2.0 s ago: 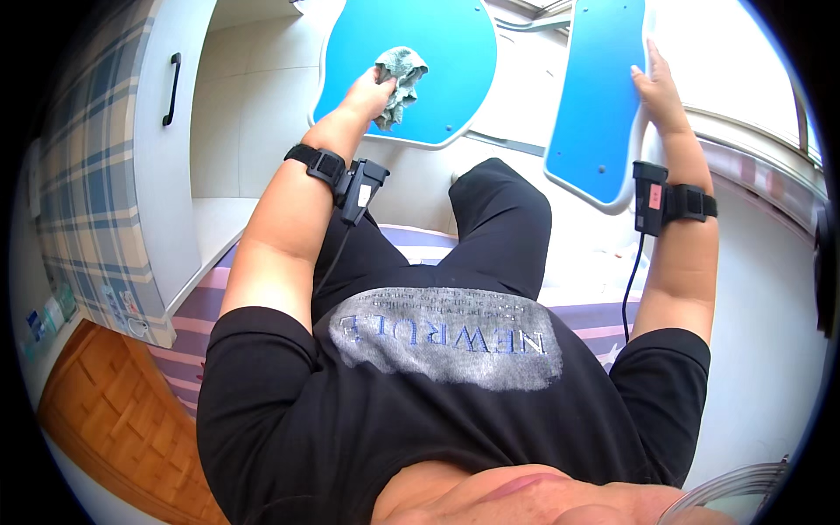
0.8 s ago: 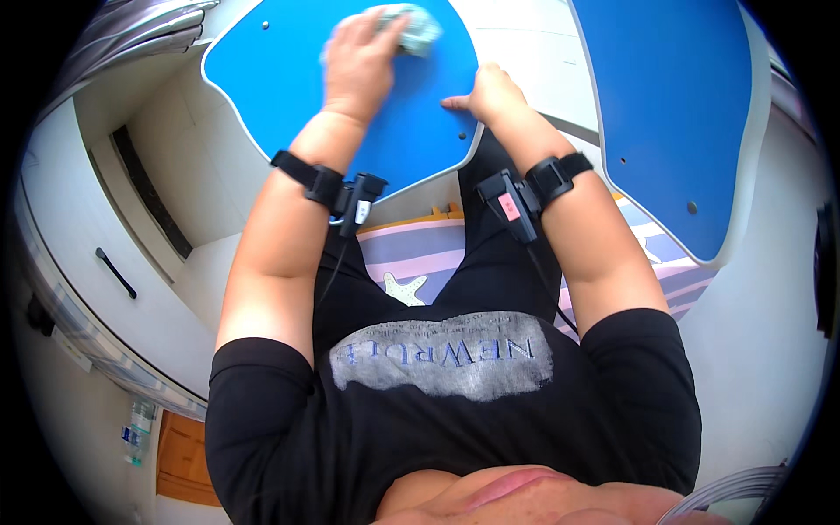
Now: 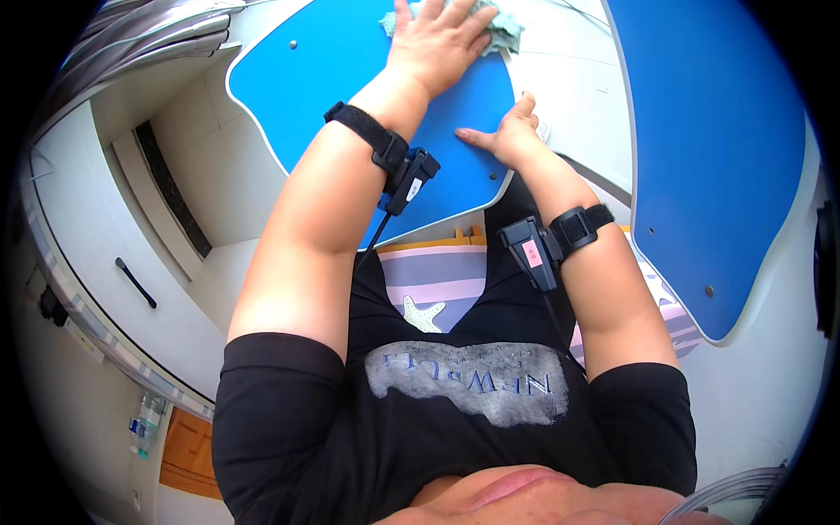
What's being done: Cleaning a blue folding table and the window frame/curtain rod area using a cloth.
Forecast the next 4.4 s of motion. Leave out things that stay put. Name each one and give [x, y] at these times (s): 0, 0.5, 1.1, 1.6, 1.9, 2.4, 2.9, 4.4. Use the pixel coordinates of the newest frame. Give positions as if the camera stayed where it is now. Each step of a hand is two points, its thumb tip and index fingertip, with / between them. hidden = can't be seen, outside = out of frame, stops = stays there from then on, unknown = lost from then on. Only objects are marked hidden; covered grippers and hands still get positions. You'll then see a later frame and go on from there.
green cleaning cloth: [459, 24] [353, 8] [277, 37] [249, 75] [249, 87] [281, 75] [294, 113] [438, 191]
left hand: [480, 35]/[485, 3] outside [282, 31]/[264, 21] [260, 75]/[235, 72] [265, 89]/[256, 90] [286, 86]/[268, 77] [301, 128]/[275, 113] [425, 197]/[440, 193]
right hand: [453, 133]/[527, 91] [457, 132]/[527, 95] [467, 128]/[533, 89] [475, 120]/[537, 86] [464, 116]/[525, 86] [467, 94]/[531, 82] [480, 99]/[515, 82] [513, 104]/[508, 112]

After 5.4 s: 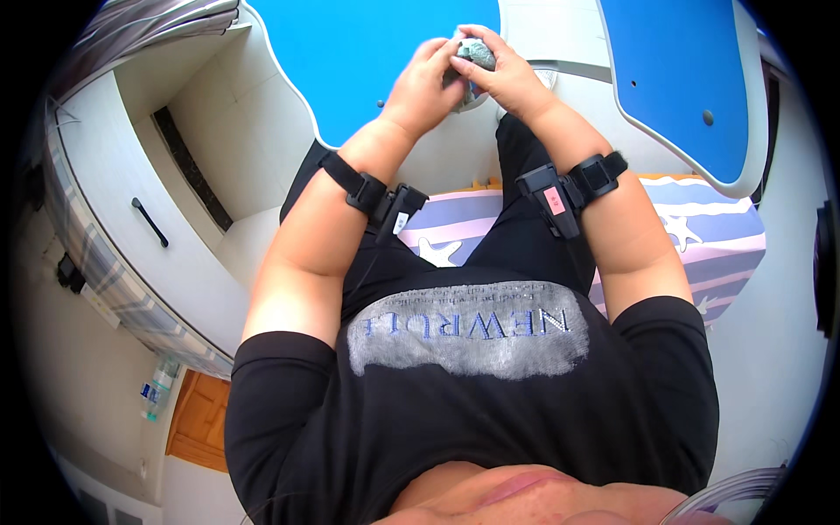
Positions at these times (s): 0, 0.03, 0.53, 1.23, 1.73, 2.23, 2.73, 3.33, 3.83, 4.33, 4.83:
green cleaning cloth: [474, 58] [476, 55] [462, 65] [474, 18] outside outside outside outside [274, 10] outside outside
left hand: [458, 73]/[460, 32] [469, 78]/[464, 33] [389, 71]/[349, 41] [371, 61]/[327, 37] stops
right hand: [461, 54]/[466, 27] [459, 60]/[463, 30] [463, 57]/[521, 36] [465, 28]/[523, 1] outside outside outside outside [440, 9]/outside stops

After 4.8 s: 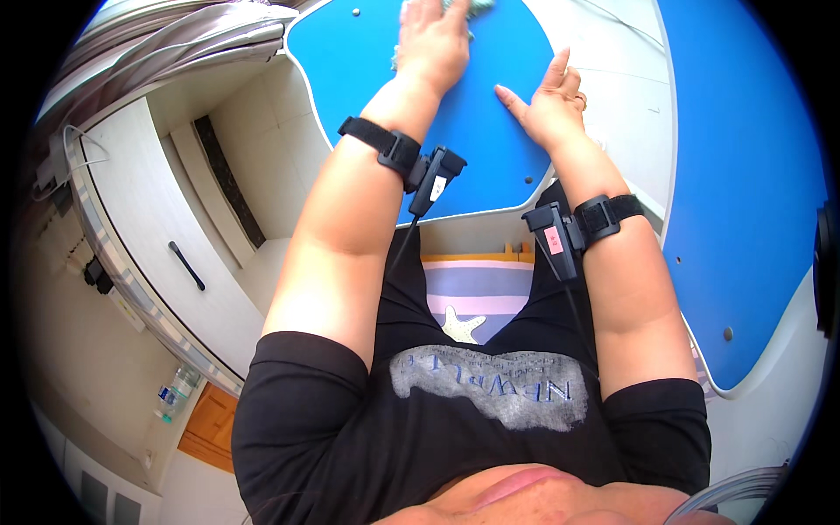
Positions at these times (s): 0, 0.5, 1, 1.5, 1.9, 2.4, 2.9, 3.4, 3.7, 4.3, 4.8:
green cleaning cloth: [446, 13] [434, 31] [467, 44] [502, 79] [496, 115] [494, 151] [454, 171] [388, 181] [460, 126] [428, 97] [374, 97]
left hand: [459, 27]/outside [458, 37]/outside [493, 54]/[514, 26] [512, 95]/[548, 85] [502, 138]/[535, 134] [497, 167]/[522, 169] [467, 199]/[478, 202] [381, 181]/[392, 182] [470, 139]/[488, 141] [418, 116]/[441, 96] [390, 112]/[381, 83]
right hand: [493, 87]/[571, 45] [490, 87]/[569, 42] [564, 86]/[558, 83] [570, 85]/[562, 81] [568, 98]/[558, 89] [568, 100]/[564, 97] [520, 148]/[547, 119] [525, 152]/[548, 119] [527, 154]/[550, 122] stops

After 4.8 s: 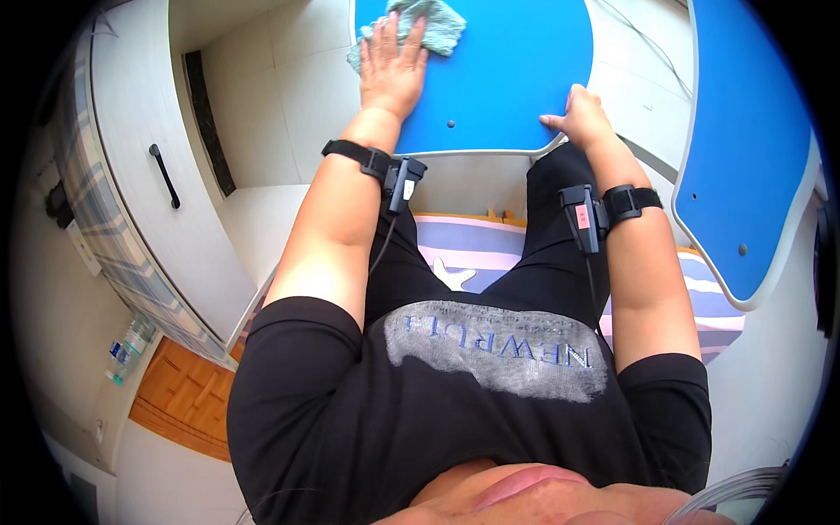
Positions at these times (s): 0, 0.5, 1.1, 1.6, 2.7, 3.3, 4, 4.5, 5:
green cleaning cloth: [413, 29] [477, 9] outside outside hidden [372, 18] [393, 85] [416, 116] [468, 123]
left hand: [425, 46]/[425, 17] [502, 24]/outside outside outside outside [360, 29]/[363, 7] [386, 106]/[387, 79] [418, 129]/[406, 106] [461, 108]/[469, 88]
right hand: [543, 117]/[568, 96] [544, 121]/[569, 100] [542, 121]/[568, 102] [540, 123]/[566, 102] [547, 123]/[571, 105] [548, 119]/[571, 99] [543, 105]/[563, 98] [564, 126]/[582, 114] [726, 113]/[755, 81]

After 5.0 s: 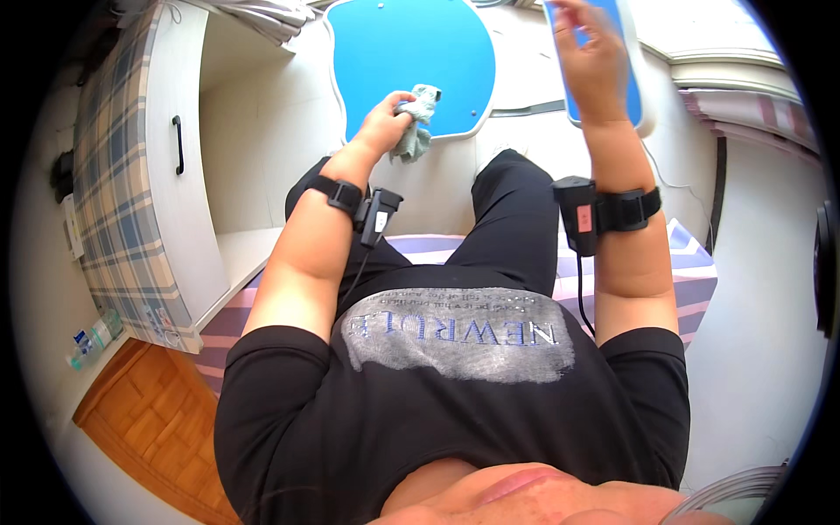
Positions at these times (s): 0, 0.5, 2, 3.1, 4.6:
green cleaning cloth: [416, 121] [465, 111] hidden [599, 190] [362, 191]
blue chair with white trim: [412, 66] [417, 52] [412, 58] [414, 52] [243, 105]
left hand: [410, 109]/[416, 96] [461, 77]/[477, 78] [590, 165]/[588, 155] [585, 138]/[598, 159] [304, 207]/[316, 199]
right hand: [558, 23]/outside [617, 32]/[625, 39] [581, 20]/[580, 42] outside outside

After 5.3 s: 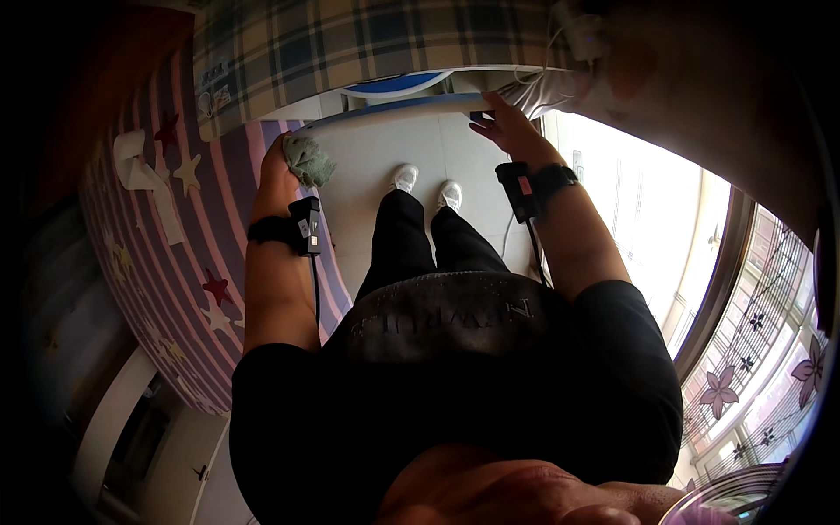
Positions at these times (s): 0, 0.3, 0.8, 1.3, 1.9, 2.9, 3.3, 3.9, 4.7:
green cleaning cloth: [308, 159] [302, 160] [311, 156] [731, 267] [808, 342] hidden hidden hidden hidden
blue chair with white trim: [396, 87] [391, 91] [432, 86] stops
left hand: [288, 127]/[298, 128] [289, 124]/[299, 126] [328, 133]/[340, 117] [771, 280]/[755, 248] unknown
right hand: [484, 89]/[476, 95] [484, 75]/[474, 85] [637, 208]/[640, 204] [761, 342]/[769, 328] unknown

